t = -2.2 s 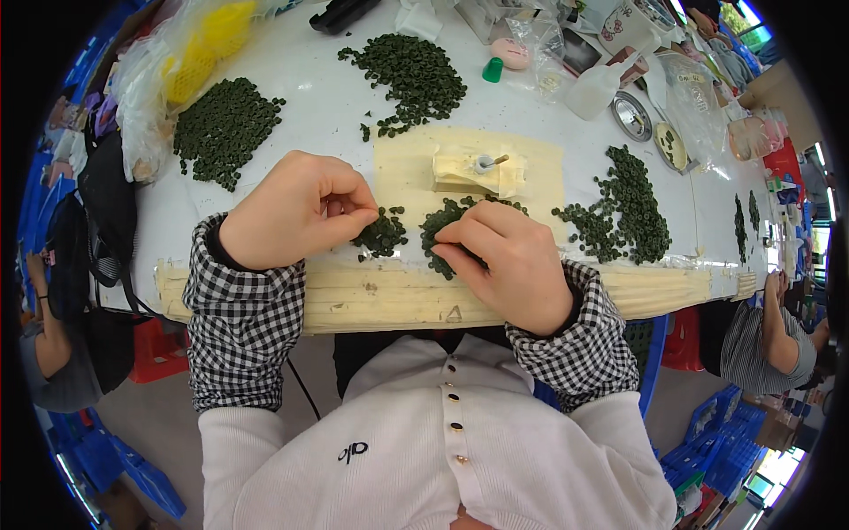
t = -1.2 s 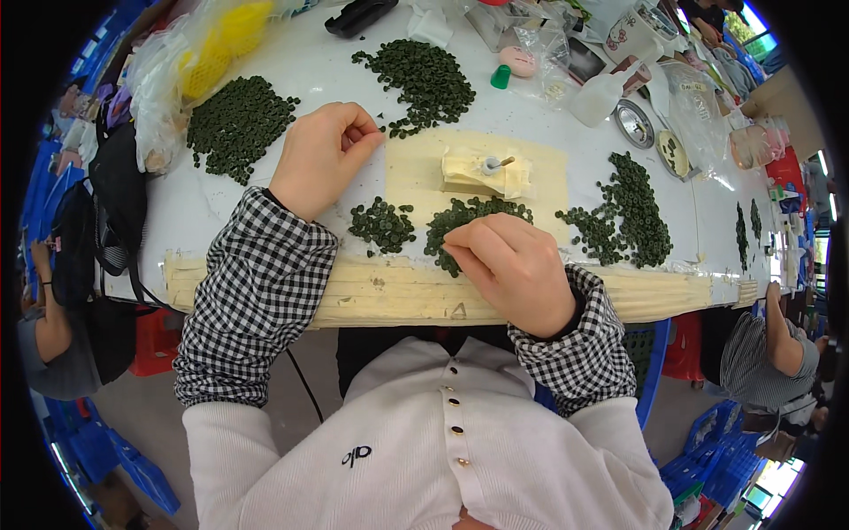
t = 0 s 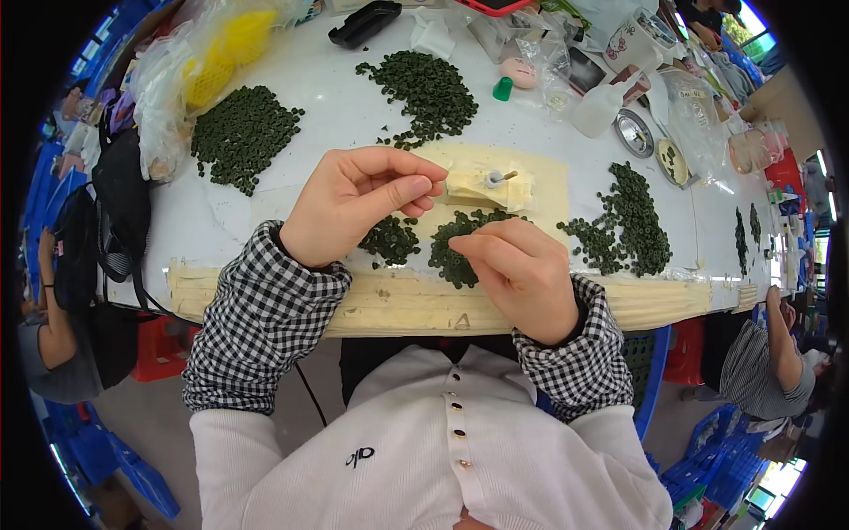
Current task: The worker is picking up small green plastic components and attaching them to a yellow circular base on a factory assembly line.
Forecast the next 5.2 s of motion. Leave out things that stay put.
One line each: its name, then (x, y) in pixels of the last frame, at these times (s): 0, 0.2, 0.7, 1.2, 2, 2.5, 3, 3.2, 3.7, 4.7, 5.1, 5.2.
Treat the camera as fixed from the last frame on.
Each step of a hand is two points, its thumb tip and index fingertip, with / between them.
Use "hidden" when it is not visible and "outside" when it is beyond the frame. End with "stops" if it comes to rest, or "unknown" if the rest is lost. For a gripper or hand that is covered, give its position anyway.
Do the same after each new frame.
small green plastic cap: (435, 180) (436, 181) (460, 221) (461, 224) (462, 227) (468, 235) (473, 232) (476, 232) (471, 233) (466, 262) (464, 244) (464, 241)
small green plastic disc: (451, 245) (460, 242) (477, 232) (479, 238) (476, 237) (474, 236) (475, 232) (478, 231) (472, 233) (467, 262) (465, 244) (465, 241)
left hand: (421, 181)/(440, 175) (424, 183)/(441, 180) (445, 225)/(462, 208) unknown
right hand: (475, 254)/(467, 242) (475, 251)/(470, 239) (486, 247)/(482, 228) (483, 249)/(485, 229) (487, 242)/(490, 229) (482, 245)/(484, 230) (480, 243)/(483, 229) (484, 240)/(485, 225) (483, 243)/(477, 226) (472, 266)/(478, 248) (471, 258)/(479, 238) (472, 255)/(478, 236)

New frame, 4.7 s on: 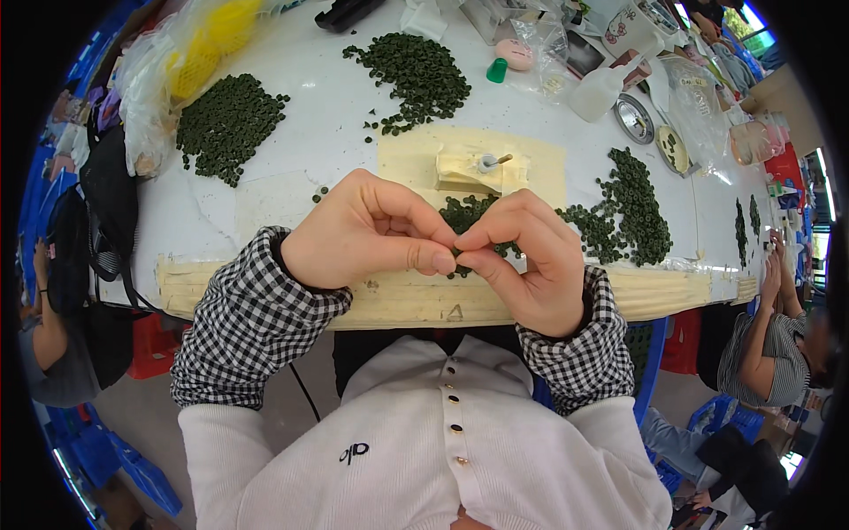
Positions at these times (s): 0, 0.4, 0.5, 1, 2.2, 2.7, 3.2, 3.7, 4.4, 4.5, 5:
small green plastic cap: (455, 252) (453, 233) (453, 229) (455, 227) (440, 212) (374, 203) hidden hidden hidden hidden hidden
small green plastic disc: (456, 252) (454, 233) (455, 229) (456, 227) (440, 212) (374, 203) hidden hidden hidden hidden hidden
small green plastic cap: hidden hidden hidden hidden hidden hidden (376, 134) (380, 127) (464, 183) (463, 187) (469, 208)
small green plastic disc: hidden hidden hidden hidden hidden hidden hidden hidden (464, 206) (467, 205) (481, 219)
left hand: (441, 260)/(452, 244) (442, 237)/(452, 234) (443, 233)/(451, 232) (439, 230)/(448, 227) (415, 222)/(427, 211) (359, 206)/(359, 198) (367, 138)/(363, 127) (373, 130)/(370, 124) (452, 186)/(475, 175) (450, 195)/(467, 183) (455, 212)/(465, 200)
right hand: (462, 256)/(468, 237) (461, 247)/(469, 226) (463, 244)/(468, 224) (468, 236)/(473, 223) (470, 229)/(475, 216) (451, 249)/(463, 243) (465, 238)/(467, 231) (466, 235)/(459, 224) (475, 210)/(476, 200) (476, 211)/(478, 198) (489, 228)/(486, 210)

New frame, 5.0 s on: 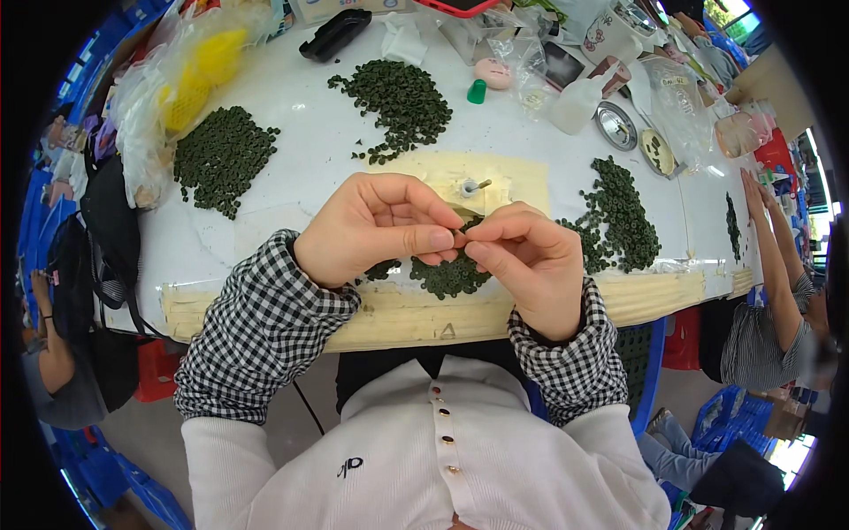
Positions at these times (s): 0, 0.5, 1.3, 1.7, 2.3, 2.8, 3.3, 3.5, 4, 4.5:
small green plastic cap: (454, 232) (455, 224) (456, 227) (460, 233) (461, 229) (464, 230) (463, 234) (463, 250) (459, 244) (463, 239)
left hand: (440, 237)/(449, 224) (437, 228)/(448, 215) (439, 229)/(454, 214) (443, 244)/(448, 225) (443, 242)/(442, 226) (449, 248)/(444, 228) (449, 250)/(444, 230) (447, 256)/(447, 238) (442, 246)/(454, 242) (440, 249)/(449, 240)

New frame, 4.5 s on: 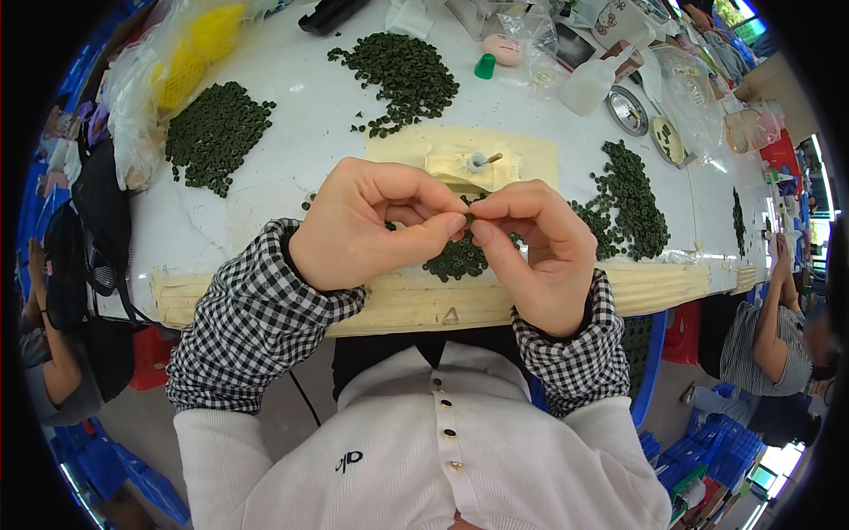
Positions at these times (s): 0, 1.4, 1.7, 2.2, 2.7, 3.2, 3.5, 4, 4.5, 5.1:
small green plastic cap: hidden hidden (376, 149) (376, 155) (380, 153) (375, 142) (375, 143) (380, 132) (412, 148) (429, 188)
small green plastic disc: hidden (364, 303) (364, 303) (364, 303) hidden hidden hidden (378, 265) (444, 193) (446, 188)
left hand: (445, 228)/(454, 219) (357, 129)/(371, 106) (365, 149)/(369, 133) (368, 159)/(365, 150) (366, 157)/(361, 150) (361, 145)/(359, 139) (359, 148)/(366, 136) (368, 142)/(371, 131) (392, 160)/(415, 143) (413, 184)/(431, 173)
right hand: (479, 228)/(477, 209) (452, 244)/(452, 234) (464, 243)/(465, 237) (453, 262)/(452, 255) (386, 328)/(393, 320) (393, 300)/(390, 284) (397, 286)/(391, 277) (412, 270)/(394, 263) (470, 205)/(456, 185) (464, 199)/(463, 179)

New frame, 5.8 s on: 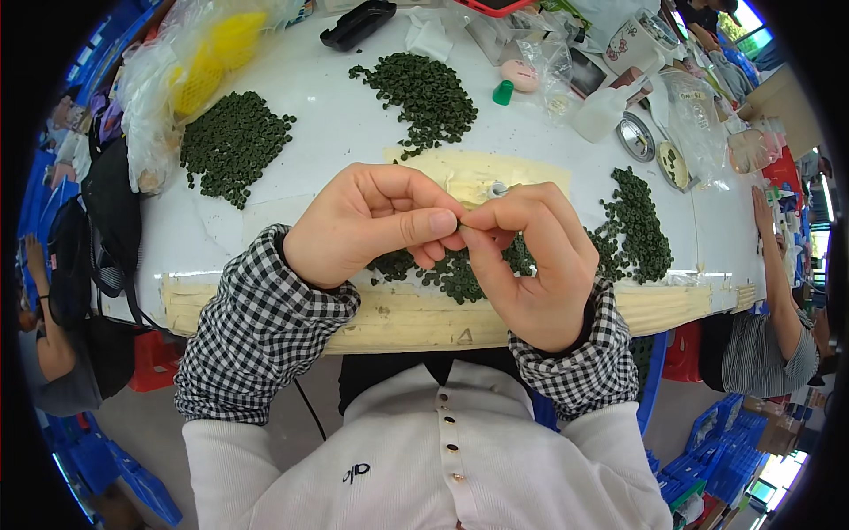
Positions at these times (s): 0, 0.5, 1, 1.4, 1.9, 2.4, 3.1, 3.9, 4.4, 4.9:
small green plastic cap: (458, 223) (458, 228) (457, 221) (461, 216) (454, 207) (459, 224) (456, 224) (455, 226) (381, 226) hidden
small green plastic disc: (460, 224) (460, 229) (461, 222) (463, 217) (456, 208) (461, 225) (457, 225) (456, 227) (381, 226) hidden
left hand: (447, 215)/(453, 221) (440, 228)/(454, 216) (441, 217)/(452, 213) (443, 213)/(449, 212) (439, 208)/(446, 211) (441, 220)/(449, 224) (441, 223)/(447, 223) (434, 238)/(437, 230) (370, 230)/(366, 227) (391, 197)/(382, 191)
right hand: (470, 231)/(478, 217) (468, 235)/(477, 220) (478, 230)/(482, 212) (476, 225)/(475, 208) (473, 233)/(470, 210) (469, 233)/(478, 218) (472, 229)/(472, 214) (470, 237)/(468, 220) (450, 275)/(458, 268) (454, 269)/(459, 262)

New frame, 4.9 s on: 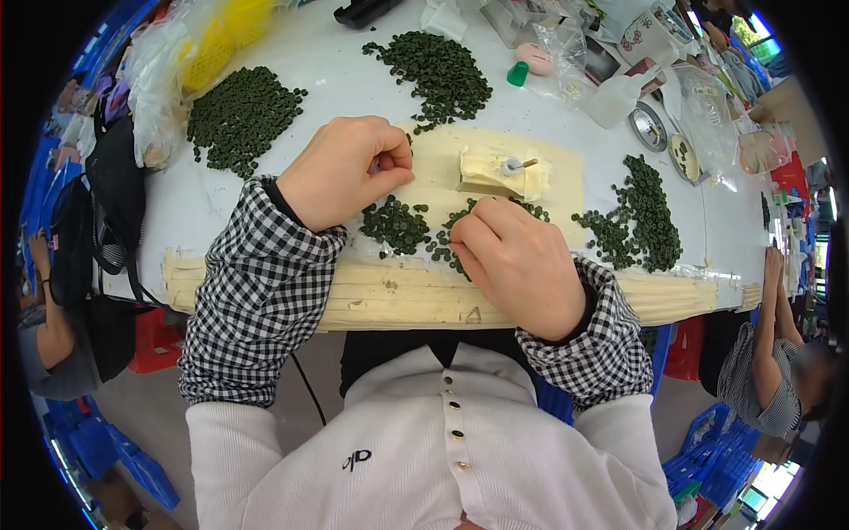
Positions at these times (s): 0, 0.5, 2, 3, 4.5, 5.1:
small green plastic cap: (411, 172) (441, 174) (473, 207) stops
small green plastic disc: hidden (474, 244) (481, 205) stops
left hand: (405, 172)/(396, 165) (429, 178)/(433, 172) (458, 213)/(464, 198) (458, 203)/(462, 198) (459, 208)/(466, 209) (459, 207)/(469, 204)
right hand: (466, 247)/(472, 240) (490, 250)/(491, 243) (487, 218)/(489, 197) (490, 218)/(487, 201) (481, 220)/(491, 204) (490, 217)/(491, 200)

